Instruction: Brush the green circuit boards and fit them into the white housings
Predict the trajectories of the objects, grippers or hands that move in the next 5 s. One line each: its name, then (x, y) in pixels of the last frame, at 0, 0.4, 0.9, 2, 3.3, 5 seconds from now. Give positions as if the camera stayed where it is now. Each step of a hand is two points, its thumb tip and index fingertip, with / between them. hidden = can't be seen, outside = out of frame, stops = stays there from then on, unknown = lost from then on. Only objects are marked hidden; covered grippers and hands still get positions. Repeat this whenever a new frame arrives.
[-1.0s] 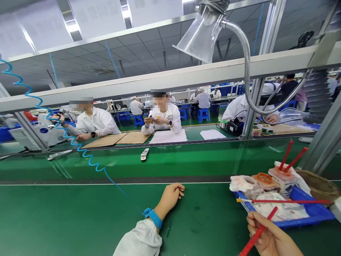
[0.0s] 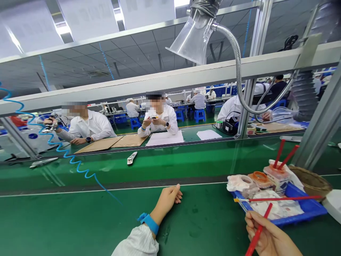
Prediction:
red-handled brush: (257, 235) (252, 244) (254, 248) (254, 247) (254, 248) (255, 230)
left hand: (179, 183)/(181, 196) (176, 183)/(176, 206) (175, 183)/(175, 206) (185, 190)/(183, 200) (184, 189)/(183, 200) unknown
right hand: (248, 217)/(249, 212) (248, 216)/(249, 213) (250, 214)/(251, 213) (251, 214)/(251, 214) (250, 214)/(251, 214) (251, 209)/(247, 212)

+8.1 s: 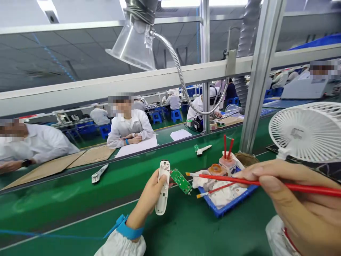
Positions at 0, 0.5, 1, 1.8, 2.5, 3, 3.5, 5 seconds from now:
red-handled brush: (266, 184) hidden hidden hidden (269, 165) (284, 176) (280, 195) hidden
white housing with wired green circuit board: (163, 188) outside hidden (143, 198) (142, 165) (142, 165) (142, 165) hidden
white housing with wired green circuit board: (204, 149) (204, 149) (204, 149) (204, 149) (172, 164) (159, 171) (155, 183) (126, 252)
left hand: (167, 174)/(169, 171) (155, 218)/(165, 209) (151, 219)/(159, 212) (153, 179)/(153, 179) unknown
right hand: (249, 180)/(242, 179) (237, 236)/(231, 250) (242, 216)/(238, 230) unknown

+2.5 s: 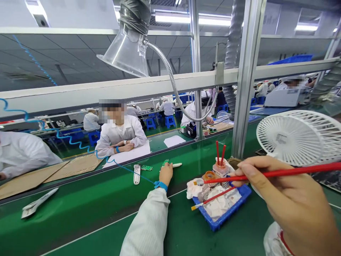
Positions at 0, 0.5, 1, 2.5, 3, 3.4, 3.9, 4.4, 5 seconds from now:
red-handled brush: (264, 174) (271, 182) (268, 197) outside (227, 169) (237, 199) (219, 221) stops
white housing with wired green circuit board: (166, 174) (152, 180) (150, 192) outside (130, 220) (126, 224) (126, 254) (131, 213) (132, 214)
right hand: (244, 166)/(240, 169) (247, 169)/(243, 172) (269, 182)/(265, 177) (248, 251)/(237, 254) (213, 169)/(221, 167) (227, 191)/(236, 196) (190, 203)/(182, 211) (146, 250)/(145, 210) (140, 223)/(149, 195)

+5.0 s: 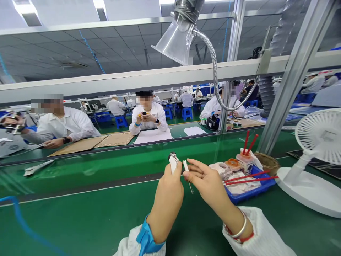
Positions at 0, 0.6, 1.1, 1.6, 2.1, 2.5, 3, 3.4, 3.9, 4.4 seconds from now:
white housing with wired green circuit board: (175, 168) (181, 170) (182, 182) (183, 184) (189, 185) (190, 185) (186, 185) (184, 185) stops
left hand: (173, 177)/(181, 162) (185, 177)/(189, 173) (182, 175)/(189, 180) (184, 176)/(194, 174) (186, 166)/(184, 156) (191, 169)/(189, 157) (194, 171)/(187, 164) (183, 163)/(185, 163) (185, 166)/(184, 168) (185, 168)/(183, 168)
right hand: (185, 172)/(185, 160) (187, 168)/(194, 166) (184, 174)/(192, 170) (186, 173)/(191, 167) (188, 170)/(193, 158) (188, 172)/(191, 158) (189, 175)/(185, 164) (183, 177)/(191, 160) (181, 180)/(180, 174) (181, 181)/(181, 178)

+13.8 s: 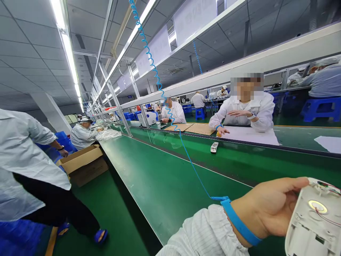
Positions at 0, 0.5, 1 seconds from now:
white housing with wired green circuit board: (315, 222) (312, 223) (294, 214)
left hand: (309, 181)/outside (304, 181)/outside (305, 175)/(333, 184)

